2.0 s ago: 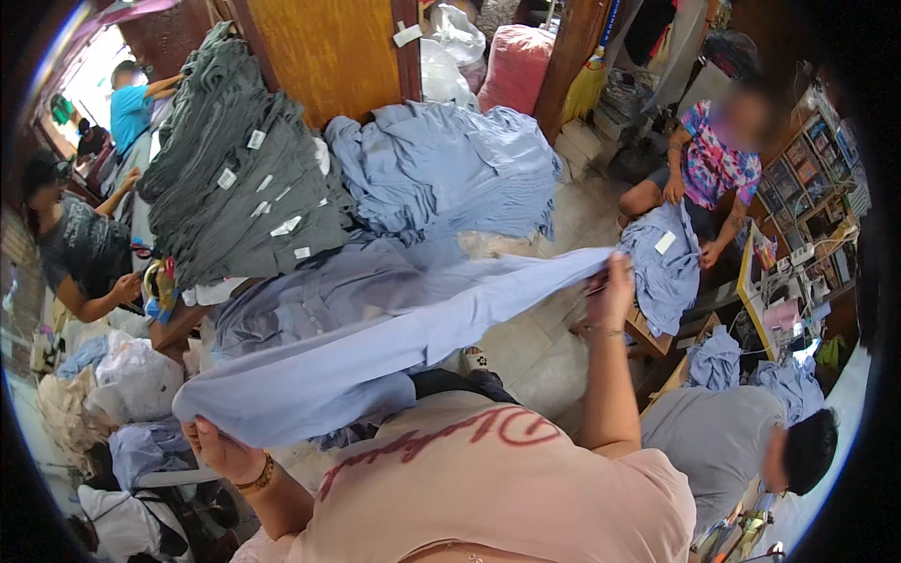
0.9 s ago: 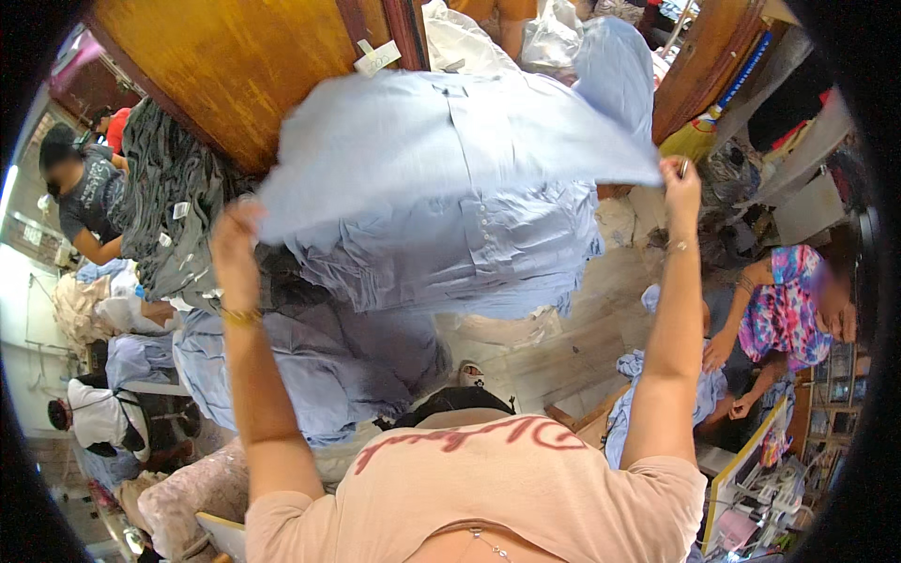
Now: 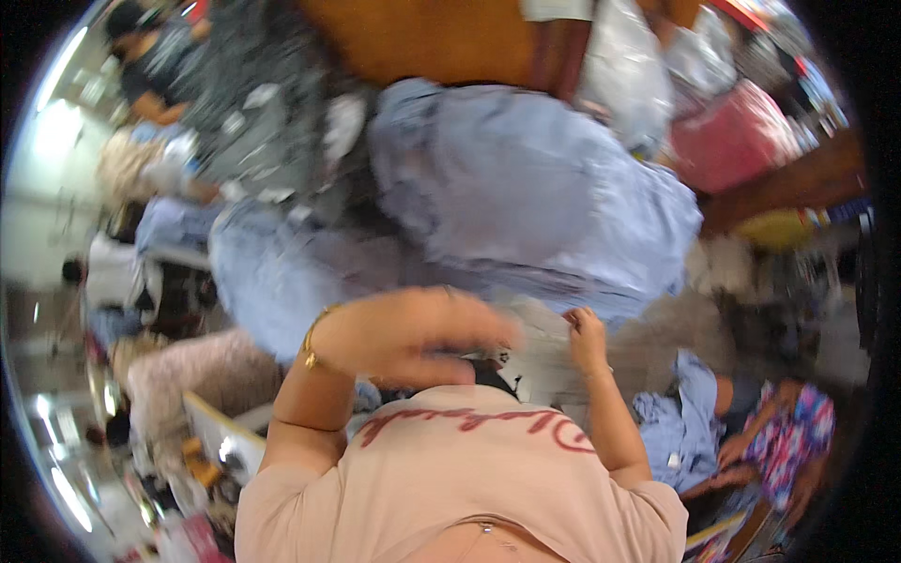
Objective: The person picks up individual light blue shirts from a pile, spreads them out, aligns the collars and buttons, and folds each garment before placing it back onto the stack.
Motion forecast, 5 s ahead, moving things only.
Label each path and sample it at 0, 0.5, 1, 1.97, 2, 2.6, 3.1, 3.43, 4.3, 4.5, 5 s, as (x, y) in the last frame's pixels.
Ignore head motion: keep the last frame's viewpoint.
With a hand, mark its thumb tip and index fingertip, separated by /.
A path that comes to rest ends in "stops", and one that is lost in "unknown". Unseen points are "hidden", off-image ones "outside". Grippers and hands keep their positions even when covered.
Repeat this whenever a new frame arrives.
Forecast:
light blue shirt: (296, 267) (296, 267) (295, 274) (289, 274) (289, 274) (194, 246) (196, 275) (209, 252) (297, 293) (301, 290) (285, 295)
small thread snips: hidden hidden (413, 363) (388, 316) (387, 314) hidden hidden hidden hidden (388, 337) (301, 292)
left hand: (472, 384)/(511, 333) (126, 494)/(133, 503) (220, 275)/(223, 273) (183, 265)/(191, 264) (184, 265)/(193, 265) (54, 228)/(63, 203) (57, 245)/(61, 228) (65, 240)/(65, 226) (236, 308)/(233, 300) (278, 309)/(279, 302) (292, 280)/(297, 276)
right hand: (574, 322)/(570, 317) (420, 319)/(421, 317) (411, 328)/(413, 333) (371, 292)/(375, 293) (374, 290)/(377, 292) (354, 203)/(360, 220) (225, 230)/(289, 254) (365, 87)/(392, 51) (443, 361)/(452, 351) (381, 342)/(388, 327) (299, 301)/(310, 292)

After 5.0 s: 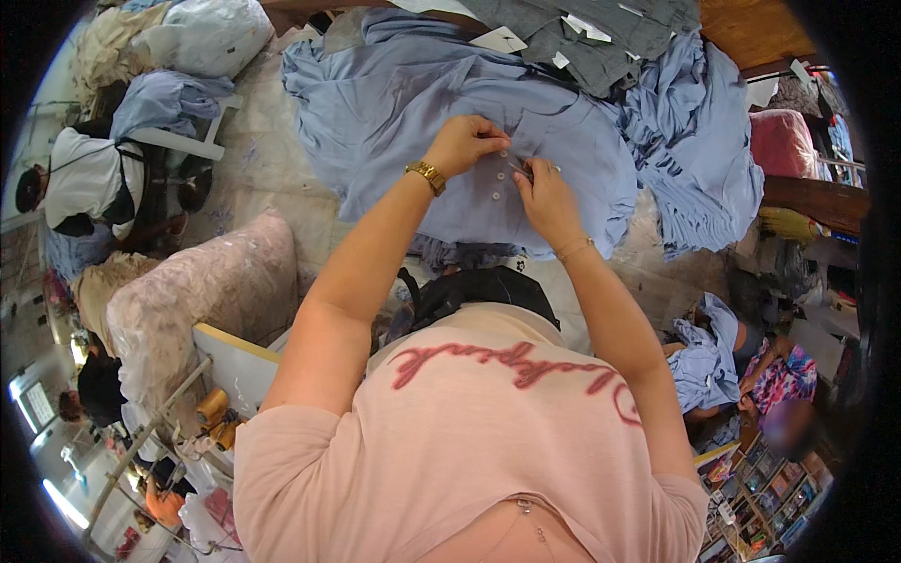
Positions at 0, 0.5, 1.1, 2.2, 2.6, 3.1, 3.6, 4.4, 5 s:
light blue shirt: (479, 166) (480, 165) (469, 163) (477, 175) (472, 174) (472, 174) (464, 186) (470, 169) (491, 149)
small thread snips: (518, 165) (534, 178) (507, 156) (514, 154) (546, 175) (500, 174) (542, 178) (541, 153) (539, 143)
left hand: (506, 146)/(503, 143) (476, 133)/(473, 125) (487, 184)/(484, 178) (470, 157)/(473, 156) (484, 186)/(479, 177) (494, 234)/(492, 228) (514, 238)/(511, 226) (397, 189)/(392, 184) (505, 186)/(495, 173)
right hand: (520, 175)/(529, 167) (527, 184)/(536, 173) (498, 162)/(508, 148) (514, 158)/(523, 154) (532, 183)/(538, 172) (500, 179)/(491, 166) (536, 189)/(537, 181) (533, 148)/(530, 148) (541, 152)/(529, 135)

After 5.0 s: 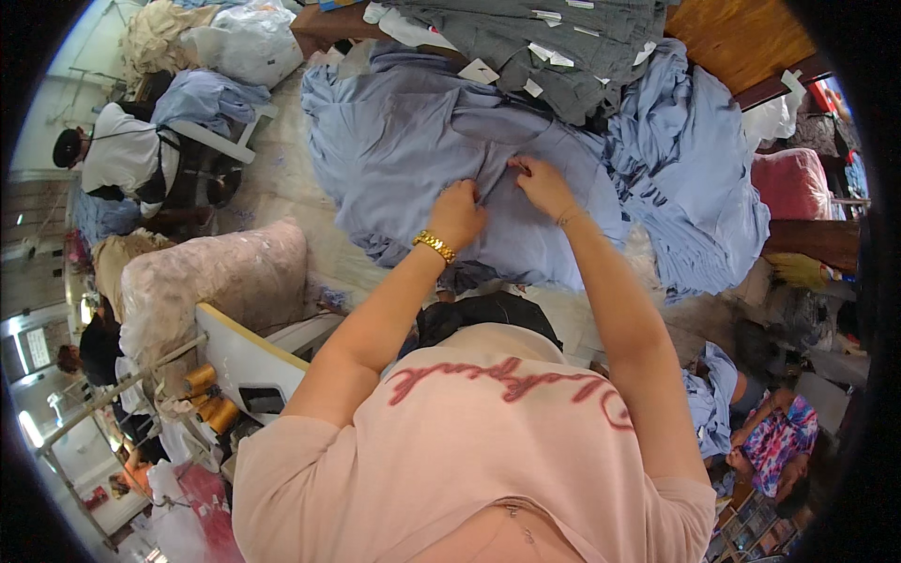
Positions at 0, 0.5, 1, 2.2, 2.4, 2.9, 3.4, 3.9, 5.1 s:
light blue shirt: (472, 172) (463, 176) (460, 172) (453, 164) (453, 165) (454, 165) (452, 166) (459, 170) (457, 181)
small thread snips: (520, 169) (503, 158) (504, 171) (513, 187) (505, 180) (496, 178) (496, 171) hidden (493, 238)
left hand: (482, 207)/(473, 194) (446, 195)/(449, 183) (445, 186)/(460, 177) (473, 169)/(477, 176) (473, 168)/(478, 176) (474, 169)/(479, 175) (473, 170)/(478, 175) (474, 173)/(486, 171) (469, 238)/(471, 232)
right hand: (520, 177)/(512, 161) (499, 166)/(494, 150) (486, 172)/(489, 176) (506, 189)/(516, 179) (498, 185)/(505, 174) (495, 185)/(501, 175) (488, 185)/(496, 174) (533, 178)/(538, 180) (483, 237)/(486, 230)

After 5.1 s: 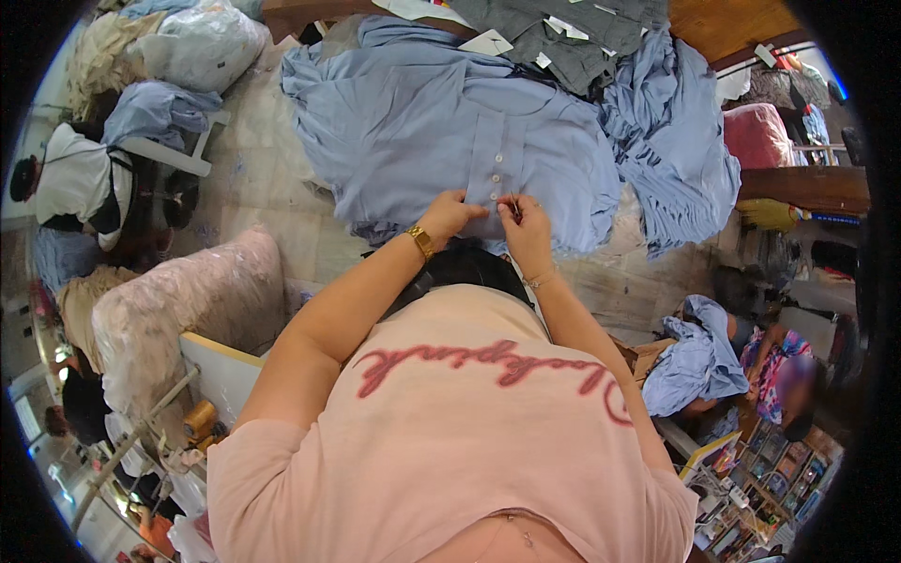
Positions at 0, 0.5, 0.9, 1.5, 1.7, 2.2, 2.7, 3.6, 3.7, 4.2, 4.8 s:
light blue shirt: (472, 155) (475, 154) (472, 155) (473, 156) (476, 158) (473, 163) (468, 167) (540, 145) (606, 103) (698, 267) (782, 96)
small thread snips: (514, 210) (502, 217) (500, 211) (528, 215) (514, 212) (544, 241) (615, 243) (742, 253) (798, 279) (822, 251) (835, 233)
left hand: (488, 212)/(485, 207) (482, 211)/(485, 204) (484, 210)/(487, 205) (478, 197)/(481, 204) (480, 201)/(480, 209) (436, 221)/(431, 219) (456, 132)/(461, 99) (316, 34)/(330, 38) outside (672, 63)/(684, 37) (773, 29)/(775, 23)
right hand: (504, 209)/(505, 202) (503, 225)/(509, 209) (499, 217)/(506, 205) (511, 207)/(517, 209) (497, 207)/(499, 214) (537, 240)/(544, 231) (583, 245)/(587, 243) (731, 233)/(727, 244) (793, 257)/(791, 256) (811, 352)/(813, 345) (830, 223)/(829, 217)

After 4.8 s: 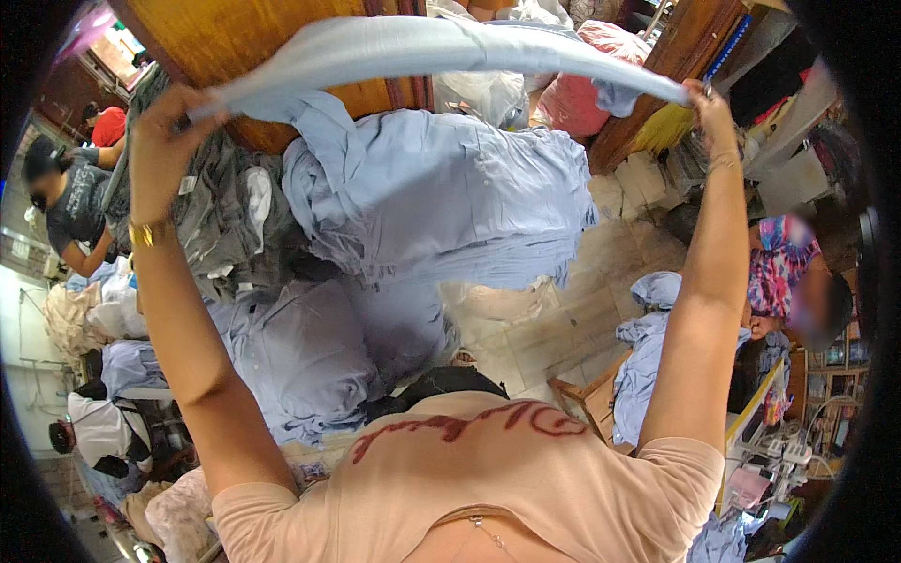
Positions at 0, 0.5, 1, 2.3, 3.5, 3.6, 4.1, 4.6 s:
light blue shirt: (443, 49) (398, 216) stops
light blue shirt: (296, 352) (296, 352) (296, 352) (272, 362) (155, 343) (148, 352) (174, 369) (122, 363)
small thread snips: (707, 90) hidden hidden hidden hidden hidden (626, 12) (367, 148)
left hand: (215, 115)/(211, 102) (399, 240)/(396, 223) (374, 186)/(367, 159) (220, 404)/(219, 404) (41, 378)/(33, 356) (32, 376)/(29, 347) unknown
right hand: (690, 88)/(684, 82) (563, 183)/(558, 176) (497, 195)/(483, 180) (412, 354)/(411, 363) (394, 183)/(403, 181) (396, 61)/(416, 85) outside (339, 189)/(332, 117)

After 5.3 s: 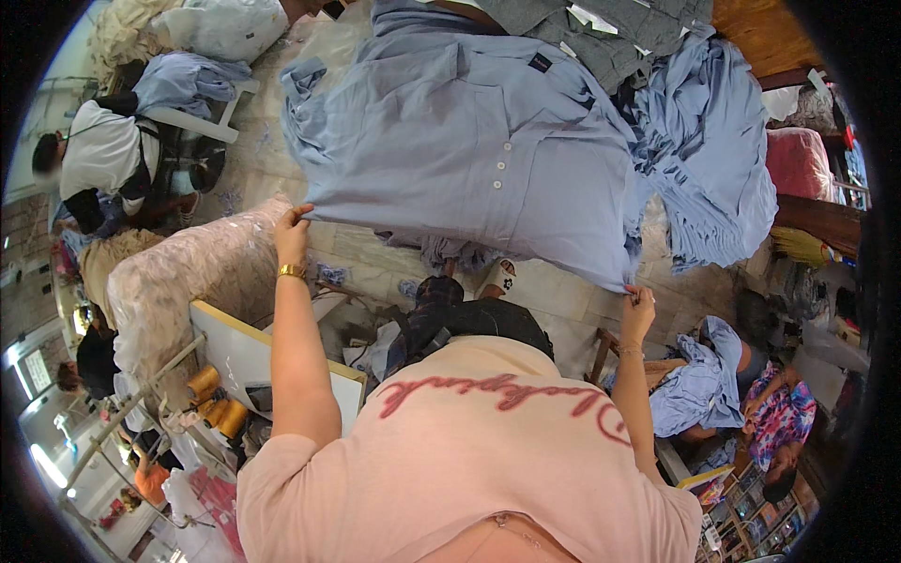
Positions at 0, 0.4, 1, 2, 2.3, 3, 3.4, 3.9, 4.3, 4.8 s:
light blue shirt: (479, 162) (486, 152) (483, 147) (483, 143) (482, 132) (498, 134) (498, 134) (479, 146) (482, 140) (473, 136)
small thread snips: (703, 211) (591, 200) (534, 156) (563, 123) (564, 130) (567, 143) hidden hidden hidden hidden
left hand: (307, 219)/(307, 206) (470, 163)/(477, 153) (506, 136)/(505, 135) (444, 93)/(452, 82) (468, 82)/(475, 73) (514, 187)/(526, 178) (440, 222)/(443, 211) (474, 473)/(582, 401) outside (161, 299)/(166, 294)
right hand: (630, 297)/(631, 290) (579, 201)/(589, 181) (530, 160)/(539, 150) (556, 128)/(561, 121) (535, 96)/(536, 91) (560, 136)/(564, 133) (642, 186)/(645, 186) (601, 259)/(594, 261) (603, 251)/(593, 259) (605, 258)/(605, 268)

